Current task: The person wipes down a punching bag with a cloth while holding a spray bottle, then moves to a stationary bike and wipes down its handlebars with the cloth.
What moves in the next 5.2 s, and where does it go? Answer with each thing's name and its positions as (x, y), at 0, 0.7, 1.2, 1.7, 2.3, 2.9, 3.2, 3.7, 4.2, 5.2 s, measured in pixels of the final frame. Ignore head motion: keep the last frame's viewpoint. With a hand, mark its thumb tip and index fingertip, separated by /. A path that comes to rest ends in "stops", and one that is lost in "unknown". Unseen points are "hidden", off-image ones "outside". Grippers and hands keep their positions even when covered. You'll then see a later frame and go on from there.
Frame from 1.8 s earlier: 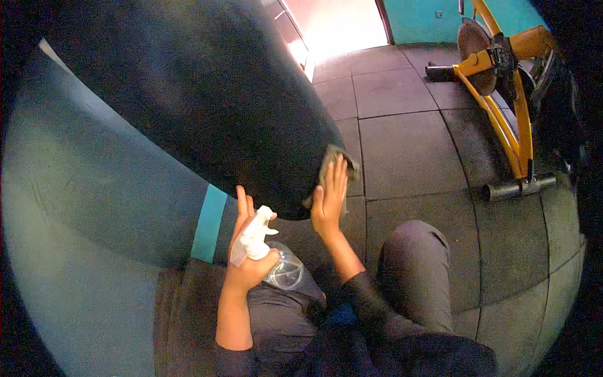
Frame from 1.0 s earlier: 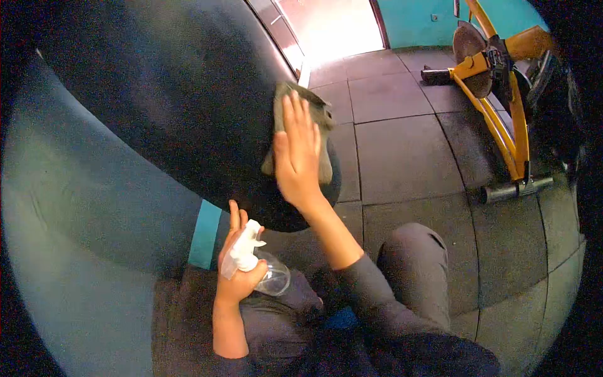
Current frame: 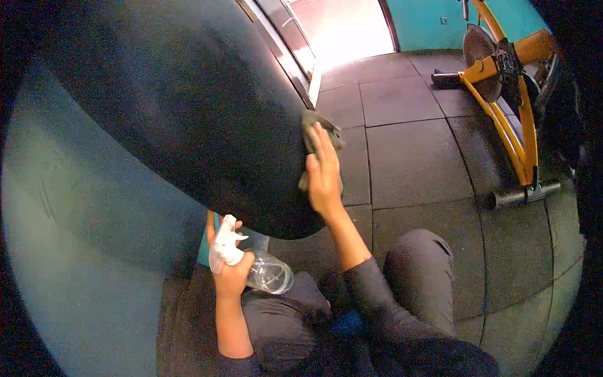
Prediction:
olive-grey cloth: (321, 141) (334, 144) (300, 132) (300, 118) (321, 131) (311, 108) (275, 76) (309, 106) (296, 91) (276, 74)
black punching bag: (196, 108) (197, 104) (184, 96) (183, 93) (182, 100) (196, 104) (189, 103) (194, 98) (193, 104) (190, 102)
left hand: (248, 255)/(218, 214) (252, 252)/(220, 212) (252, 251)/(229, 208) (252, 253)/(235, 213) (252, 251)/(223, 209) (253, 251)/(226, 212) (249, 251)/(222, 212) (251, 252)/(225, 211) (250, 251)/(228, 212) (247, 253)/(227, 218)
right hand: (309, 155)/(313, 128) (325, 161)/(327, 134) (277, 163)/(286, 122) (269, 138)/(286, 98) (309, 148)/(317, 122) (313, 109)/(310, 100) (271, 94)/(274, 61) (312, 106)/(306, 93) (297, 117)/(296, 85) (263, 114)/(275, 65)

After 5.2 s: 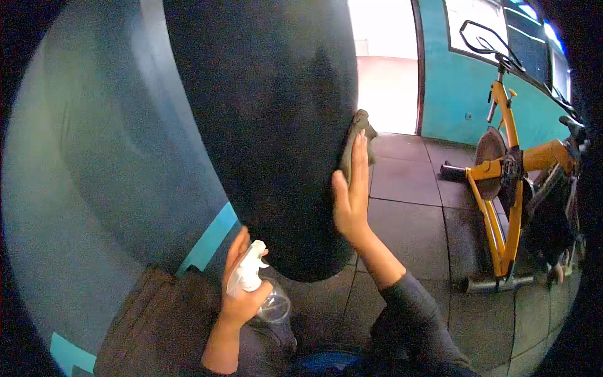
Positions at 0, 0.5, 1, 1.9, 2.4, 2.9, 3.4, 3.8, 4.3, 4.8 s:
clear spray bottle with white trigger: (261, 287) (254, 286) (235, 266) (245, 270) (251, 266) (249, 268) (241, 275) (251, 270) (266, 263) (255, 268)
olive-grey cloth: (358, 143) (327, 263) (256, 96) (316, 191) (321, 247) (263, 125) (268, 121) (323, 214) (297, 170) (251, 80)
black punching bag: (273, 127) (305, 140) (263, 139) (319, 101) (329, 93) (282, 115) (276, 116) (323, 94) (310, 99) (268, 128)
left hand: (264, 281)/(258, 244) (259, 280)/(250, 252) (243, 265)/(232, 240) (257, 276)/(244, 248) (258, 270)/(245, 239) (257, 270)/(246, 240) (251, 277)/(240, 247) (258, 275)/(249, 245) (271, 268)/(260, 237) (265, 269)/(256, 238)
right hand: (336, 171)/(359, 135) (334, 289)/(310, 281) (261, 155)/(215, 119) (317, 221)/(291, 207) (308, 278)/(298, 267) (267, 182)/(230, 151) (281, 175)/(241, 145) (325, 239)/(301, 229) (295, 209)/(272, 189) (262, 141)/(215, 105)

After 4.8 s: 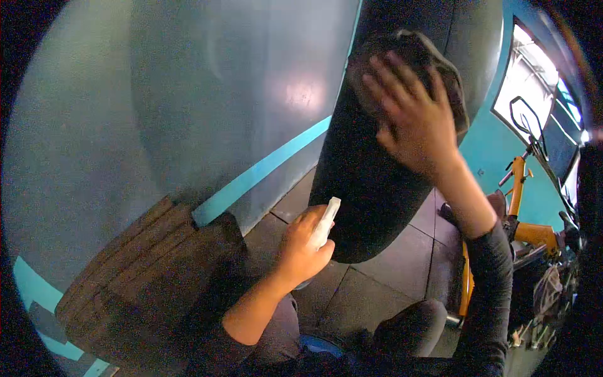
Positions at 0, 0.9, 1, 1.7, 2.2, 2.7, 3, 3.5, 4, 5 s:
clear spray bottle with white trigger: (319, 234) (316, 229) (317, 231) (318, 236) (328, 233) (332, 237) (345, 237) (342, 239) (333, 244) (326, 242)
olive-grey cloth: (410, 80) (366, 173) (365, 183) (389, 189) (434, 99) (465, 30) (386, 148) outside (409, 146) (414, 61)
black punching bag: (403, 123) (412, 108) (412, 109) (414, 110) (407, 107) (409, 98) (404, 92) (412, 93) (424, 109) (409, 112)
left hand: (326, 238)/(334, 206) (320, 232)/(323, 206) (319, 231)/(323, 206) (327, 240)/(330, 214) (336, 236)/(342, 204) (342, 238)/(347, 209) (353, 240)/(358, 213) (352, 239)/(360, 208) (342, 242)/(351, 213) (336, 243)/(341, 211)
right hand: (387, 127)/(368, 77) (353, 202)/(334, 180) (357, 211)/(337, 191) (378, 218)/(367, 193) (409, 132)/(418, 87) (435, 44)/(449, 8) (369, 173)/(365, 136) (418, 1)/outside (387, 177)/(377, 144) (387, 92)/(382, 54)

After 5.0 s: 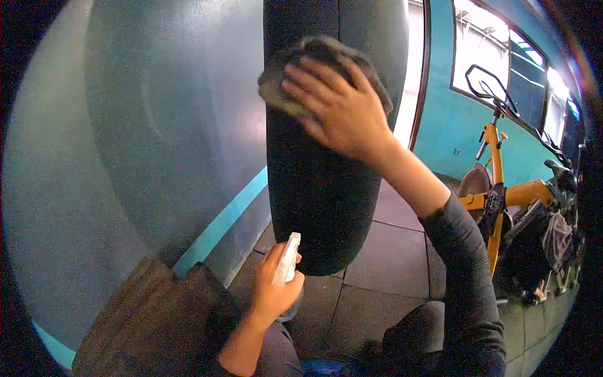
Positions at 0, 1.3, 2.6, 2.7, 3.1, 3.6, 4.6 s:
clear spray bottle with white trigger: (287, 274) (268, 279) (313, 264) (314, 263) (310, 271) (298, 275) (279, 278)
olive-grey cloth: (322, 78) (372, 220) (350, 149) (348, 195) (357, 192) (340, 228) (317, 269)
black punching bag: (330, 132) (346, 139) (313, 132) (309, 131) (320, 145) (332, 147) (321, 147)
left hand: (298, 272)/(294, 243) (276, 277)/(275, 246) (322, 264)/(322, 235) (322, 261)/(323, 236) (319, 269)/(320, 240) (307, 270)/(310, 245) (284, 274)/(282, 242)
right hand: (304, 119)/(286, 84) (352, 252)/(360, 220) (331, 182)/(342, 143) (330, 224)/(339, 192) (336, 219)/(350, 188) (322, 258)/(316, 235) (318, 286)/(305, 277)

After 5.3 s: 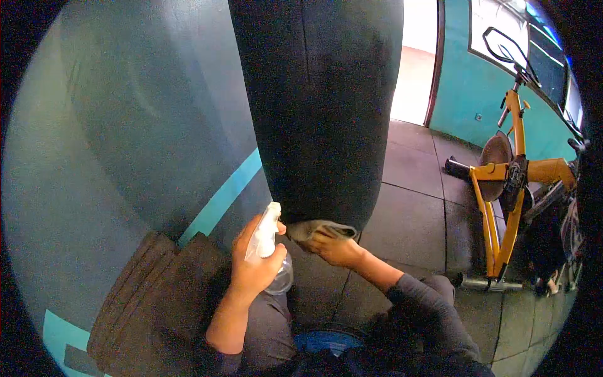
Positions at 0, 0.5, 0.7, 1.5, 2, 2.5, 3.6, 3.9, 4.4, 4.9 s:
clear spray bottle with white trigger: (270, 249) (281, 253) (281, 252) (298, 255) (307, 257) (306, 258) (315, 256) (314, 257) (313, 255) (323, 250)
olive-grey cloth: (319, 232) (371, 157) (377, 199) (372, 207) (370, 198) (366, 205) (368, 208) (358, 229) (350, 241) (385, 138)
black punching bag: (318, 113) (312, 115) (312, 116) (304, 114) (295, 116) (292, 114) (308, 123) (300, 120) (288, 119) (306, 118)
left hand: (278, 246)/(275, 210) (291, 252)/(292, 219) (291, 251)/(291, 218) (309, 253)/(313, 223) (314, 256)/(318, 223) (313, 256)/(317, 225) (321, 256)/(328, 223) (321, 255)/(326, 221) (319, 253)/(325, 222) (331, 252)/(337, 222)
right hand: (320, 251)/(306, 239) (346, 189)/(361, 156) (354, 217)/(378, 194) (366, 212)/(374, 203) (358, 216)/(368, 197) (360, 215)/(370, 202) (333, 228)/(360, 202) (326, 244)/(354, 225) (333, 249)/(351, 235) (377, 149)/(385, 131)

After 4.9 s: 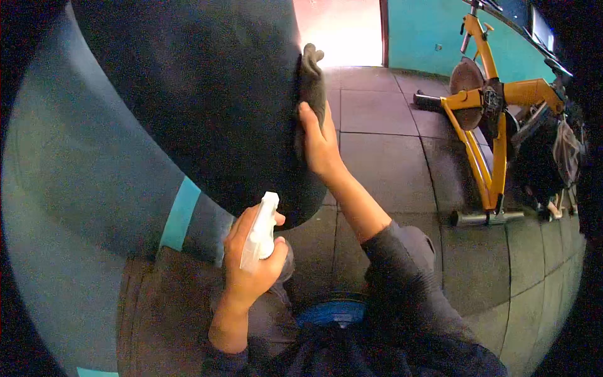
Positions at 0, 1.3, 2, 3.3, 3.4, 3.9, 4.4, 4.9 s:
clear spray bottle with white trigger: (267, 241) (241, 263) (234, 263) (220, 251) (221, 250) (228, 241) (241, 236) (248, 237)
olive-grey cloth: (312, 90) (331, 150) (316, 104) (320, 116) (322, 148) (277, 113) (307, 122) (332, 162)
black punching bag: (212, 102) (203, 100) (206, 103) (200, 97) (198, 95) (189, 89) (200, 82) (216, 86)
left hand: (278, 240)/(274, 207) (241, 251)/(228, 211) (233, 255)/(208, 205) (212, 240)/(182, 197) (215, 241)/(186, 197) (220, 231)/(177, 190) (237, 226)/(225, 185) (247, 223)/(238, 185)
right hand: (302, 107)/(312, 82) (335, 132)/(325, 142) (290, 152)/(308, 103) (318, 122)/(308, 121) (324, 139)/(308, 144) (251, 165)/(263, 110) (292, 135)/(310, 110) (329, 153)/(322, 156)

